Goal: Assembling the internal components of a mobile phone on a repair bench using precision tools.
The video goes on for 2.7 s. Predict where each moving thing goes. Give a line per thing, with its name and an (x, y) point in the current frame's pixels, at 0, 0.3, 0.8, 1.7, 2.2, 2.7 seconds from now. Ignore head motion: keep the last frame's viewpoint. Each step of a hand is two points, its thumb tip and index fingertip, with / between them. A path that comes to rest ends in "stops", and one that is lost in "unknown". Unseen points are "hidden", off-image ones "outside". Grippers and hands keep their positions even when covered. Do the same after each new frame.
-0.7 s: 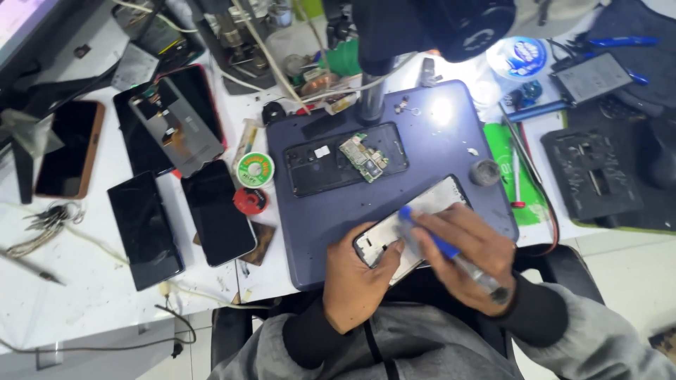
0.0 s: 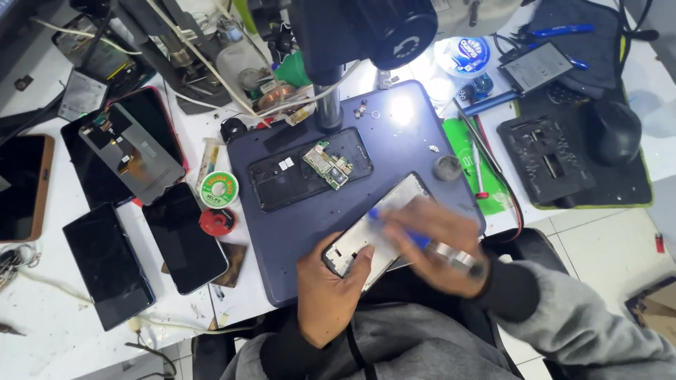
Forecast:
blue-handled cleaning brush: (425, 244) (447, 222) (490, 178) (472, 195) (475, 197) (473, 190)
right hand: (386, 230)/(381, 212) (414, 199)/(409, 189) (449, 167)/(444, 163) (432, 179)/(429, 174) (434, 181)/(431, 176) (436, 177)/(431, 169)

